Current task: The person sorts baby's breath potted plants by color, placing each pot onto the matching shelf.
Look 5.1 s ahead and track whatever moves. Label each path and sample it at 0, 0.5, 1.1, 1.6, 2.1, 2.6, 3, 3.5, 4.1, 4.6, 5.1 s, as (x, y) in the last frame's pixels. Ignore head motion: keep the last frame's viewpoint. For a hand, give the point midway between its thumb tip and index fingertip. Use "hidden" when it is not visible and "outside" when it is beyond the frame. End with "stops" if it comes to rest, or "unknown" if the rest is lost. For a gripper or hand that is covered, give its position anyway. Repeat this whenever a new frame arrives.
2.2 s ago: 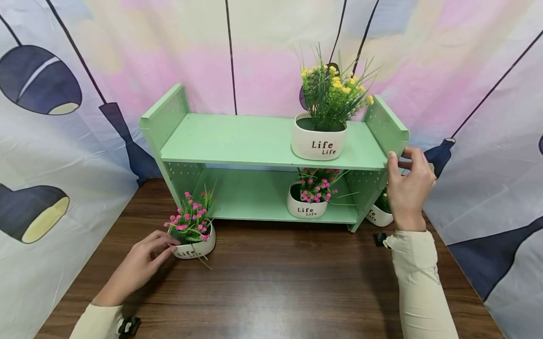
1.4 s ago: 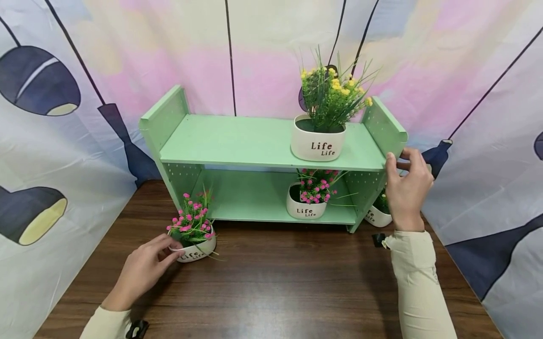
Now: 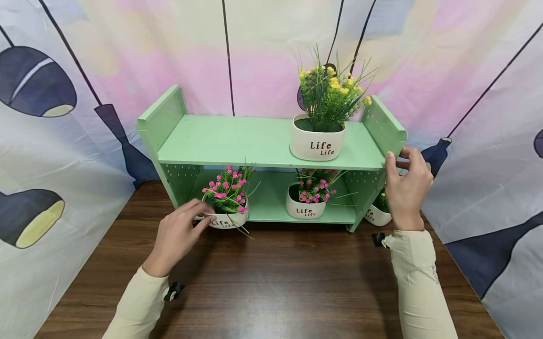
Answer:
white pot of pink baby's breath: (227, 204) (236, 198) (242, 196) stops
left hand: (207, 218) (217, 209) (223, 205) (224, 203) (223, 202) (224, 201) (198, 189) (146, 143) (145, 136) (148, 147) (147, 152)
right hand: (387, 150) (387, 150) (387, 150) (388, 150) (388, 150) (387, 149) (389, 149) (388, 149) (389, 149) (403, 175) (395, 205)

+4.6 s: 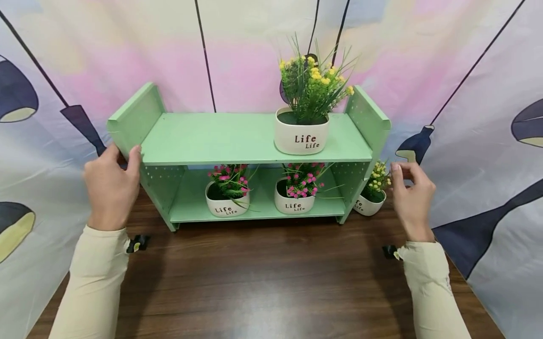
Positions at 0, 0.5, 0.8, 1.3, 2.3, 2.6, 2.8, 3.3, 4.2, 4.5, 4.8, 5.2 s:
white pot of yellow baby's breath: (372, 192) (372, 192) (372, 192) (369, 195) (372, 203) (380, 203) (384, 205) (379, 205) hidden hidden hidden (262, 142)
right hand: (389, 165) (383, 195) (368, 202) (363, 203) (372, 211) (381, 216) (387, 218) (394, 221) (385, 206) (367, 196) (338, 183) (302, 171)

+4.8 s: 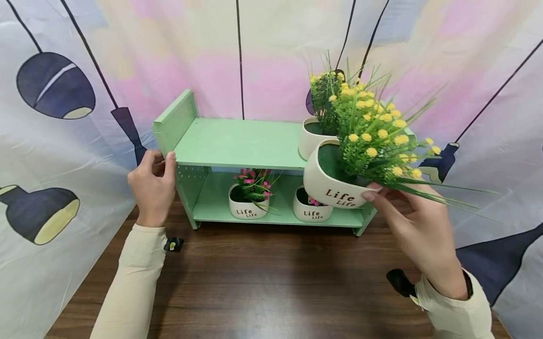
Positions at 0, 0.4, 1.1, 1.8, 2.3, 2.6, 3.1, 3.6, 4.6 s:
white pot of yellow baby's breath: (351, 161) (317, 147) (265, 128) (244, 122) stops
right hand: (362, 191) (328, 177) (275, 150) (251, 138) (250, 134) (250, 134) (251, 134) (250, 134) (257, 131)

